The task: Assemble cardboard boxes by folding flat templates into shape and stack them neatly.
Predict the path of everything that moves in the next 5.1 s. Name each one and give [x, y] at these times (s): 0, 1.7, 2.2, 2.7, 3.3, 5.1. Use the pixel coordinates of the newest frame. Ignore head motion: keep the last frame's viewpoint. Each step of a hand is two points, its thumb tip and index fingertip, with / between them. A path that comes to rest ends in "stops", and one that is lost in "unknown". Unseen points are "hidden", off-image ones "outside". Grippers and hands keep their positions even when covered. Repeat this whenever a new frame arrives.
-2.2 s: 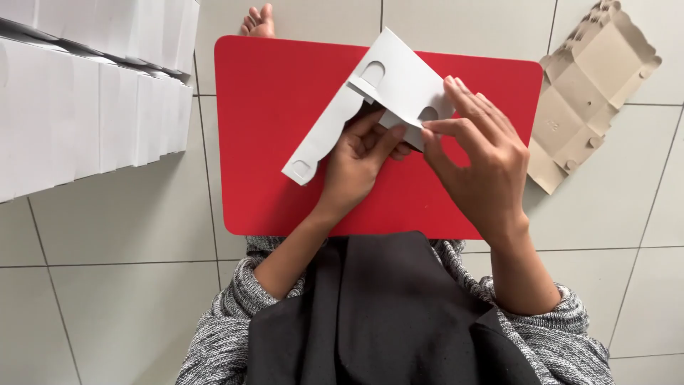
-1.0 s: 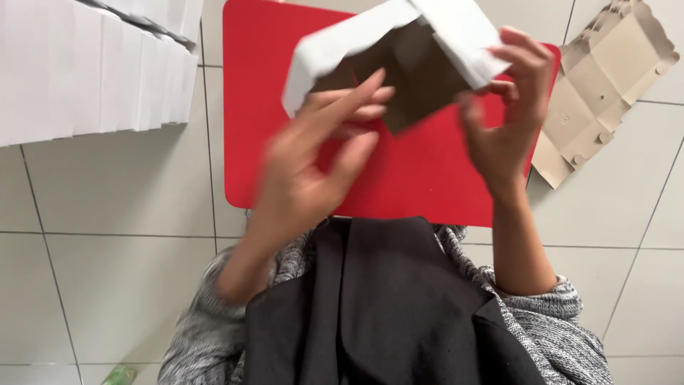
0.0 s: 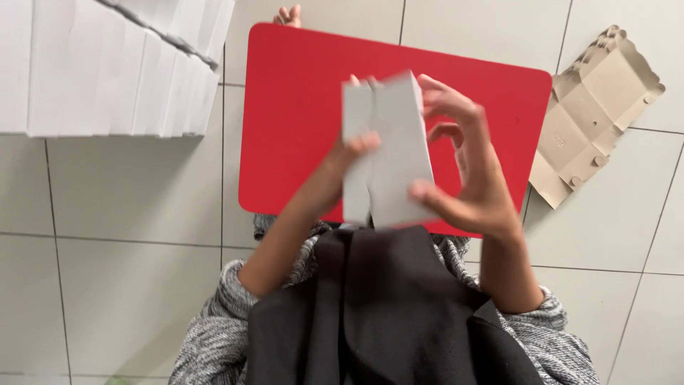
white cardboard box: [387, 152] [383, 102] [376, 79] [375, 85] [424, 35] outside
left hand: [377, 136]/[382, 104] [391, 161]/[400, 135] unknown
right hand: [403, 193]/[423, 109] [432, 86]/[425, 95] [405, 68]/[401, 56] [401, 72]/[401, 68] [482, 6]/[470, 23] [677, 123]/[644, 105]

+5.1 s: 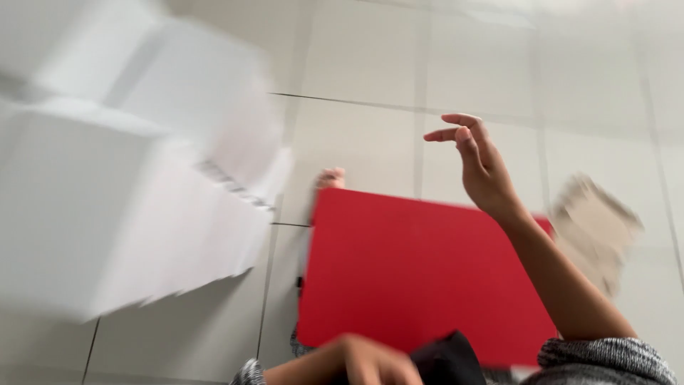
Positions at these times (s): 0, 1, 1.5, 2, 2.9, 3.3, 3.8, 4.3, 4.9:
white and brown cardboard box template: [591, 235] [392, 152] [359, 207] [352, 164] [306, 198] [310, 196] [329, 211] stops
left hand: [374, 383]/outside [403, 243]/[396, 236] [384, 285]/[386, 271] [330, 209]/[357, 202] [341, 268]/[326, 229] [330, 253]/[331, 239] [325, 292]/[322, 279] [338, 218]/[302, 197] [327, 205]/[311, 191]
right hand: [464, 126]/[444, 117] [410, 220]/[396, 198] [396, 214]/[383, 213] [428, 198]/[415, 203] [345, 234]/[338, 223] [357, 234]/[341, 210] [409, 245]/[398, 239] [363, 207]/[344, 188] [320, 175]/[324, 146]

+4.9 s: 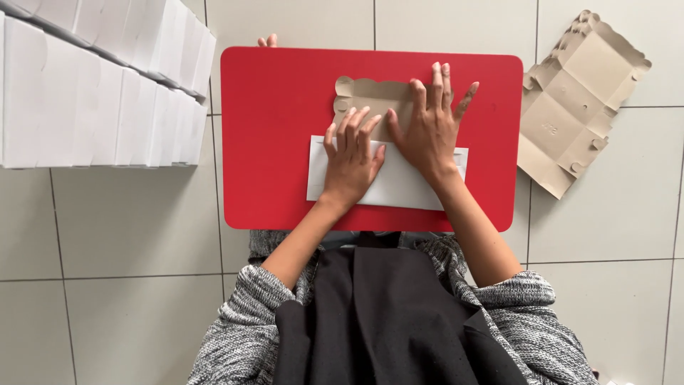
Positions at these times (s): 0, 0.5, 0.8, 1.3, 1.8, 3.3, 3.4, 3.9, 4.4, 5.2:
white and brown cardboard box template: [389, 150] [388, 153] [388, 153] [393, 154] [392, 106] [355, 105] [355, 109] [364, 135] [350, 127] [341, 131]
left hand: [380, 144]/[376, 119] [371, 145]/[367, 105] [383, 146]/[380, 107] [374, 99]/[371, 98] [438, 148]/[425, 130] [418, 167]/[418, 157] [404, 157]/[405, 153] [288, 197]/[305, 191] [368, 163]/[366, 150] [377, 195]/[384, 155]
right hand: [391, 110]/[414, 82] [404, 141]/[411, 111] [392, 140]/[400, 112] [443, 111]/[460, 83] [455, 120]/[469, 124] [408, 150]/[422, 157] [406, 155]/[423, 159] [458, 100]/[452, 105] [393, 159]/[400, 163] [390, 147]/[385, 148]

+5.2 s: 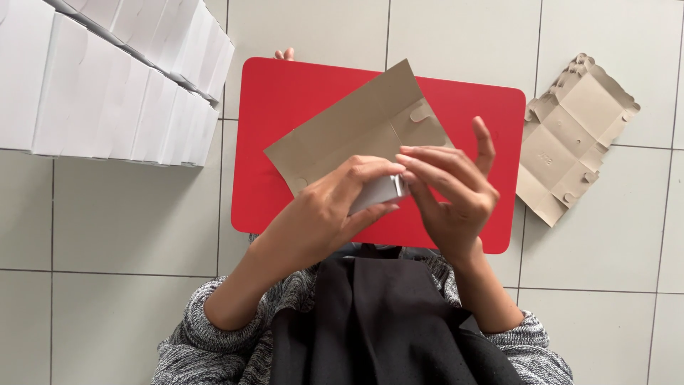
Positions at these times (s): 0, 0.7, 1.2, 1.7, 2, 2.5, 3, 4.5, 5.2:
white and brown cardboard box template: [361, 144] [355, 119] [350, 129] [349, 129] [338, 119] [322, 128] [328, 132] [328, 138] [337, 136]
left hand: [393, 207]/[401, 170] [359, 216]/[366, 189] [382, 188]/[390, 156] [363, 184]/[385, 160] [391, 220]/[379, 156] [364, 183]/[359, 179] [359, 187]/[365, 175] [381, 208]/[384, 164] [362, 179]/[365, 171]
right hand: [406, 164]/[400, 163] [357, 220]/[353, 210] [463, 119]/[488, 98] [463, 84]/[470, 63] [394, 187]/[401, 164] [406, 184]/[420, 189] [382, 189]/[388, 192] [381, 176]/[383, 173] [385, 179]/[389, 181]

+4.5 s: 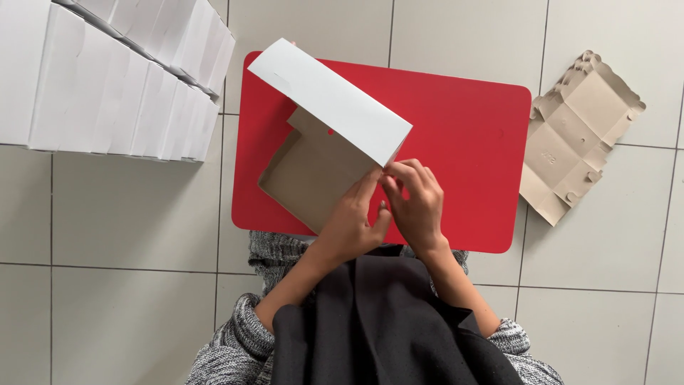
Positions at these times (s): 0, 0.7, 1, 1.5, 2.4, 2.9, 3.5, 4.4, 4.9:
white and brown cardboard box template: [331, 134] [340, 132] [315, 140] [313, 144] [372, 146] [390, 170] [395, 168] [382, 175] [384, 176]
left hand: [384, 206]/[387, 161] [365, 176]/[368, 168] [370, 175]/[368, 169] [376, 195]/[373, 174] [379, 189]/[392, 179] [431, 225]/[424, 224] [367, 134]/[404, 149] [396, 172]/[386, 162] [398, 170]/[392, 166]
right hand: [384, 173]/[386, 170] [388, 176]/[392, 178] [384, 180]/[383, 178] [374, 194]/[377, 195] [462, 228]/[447, 149] [463, 190]/[475, 147] [452, 175]/[451, 147] [394, 179]/[412, 153] [419, 170]/[417, 162]

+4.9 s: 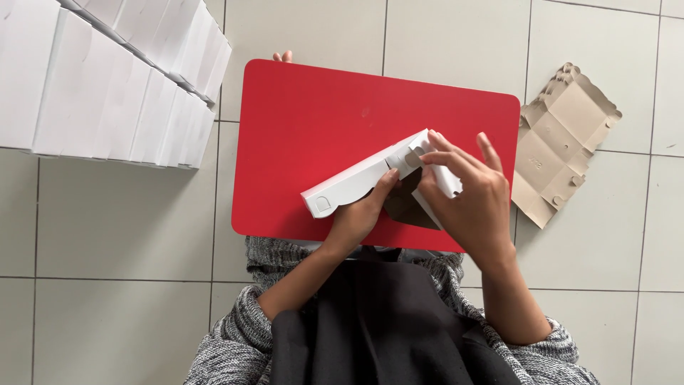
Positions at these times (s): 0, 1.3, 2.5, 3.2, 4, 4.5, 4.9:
white and brown cardboard box template: [387, 180] [388, 169] [384, 161] [384, 160] [397, 216] [379, 191] [367, 189]
left hand: [401, 173]/[393, 170] [426, 212]/[423, 187] [411, 187]/[413, 191] [395, 218]/[399, 192] [374, 193]/[373, 152] [361, 184]/[363, 143] [388, 223]/[352, 143]
right hand: [422, 173]/[420, 165] [409, 177]/[416, 146] [424, 181]/[430, 186] [420, 191]/[422, 174] [402, 183]/[416, 154] [389, 247]/[377, 208] [385, 219]/[413, 158]

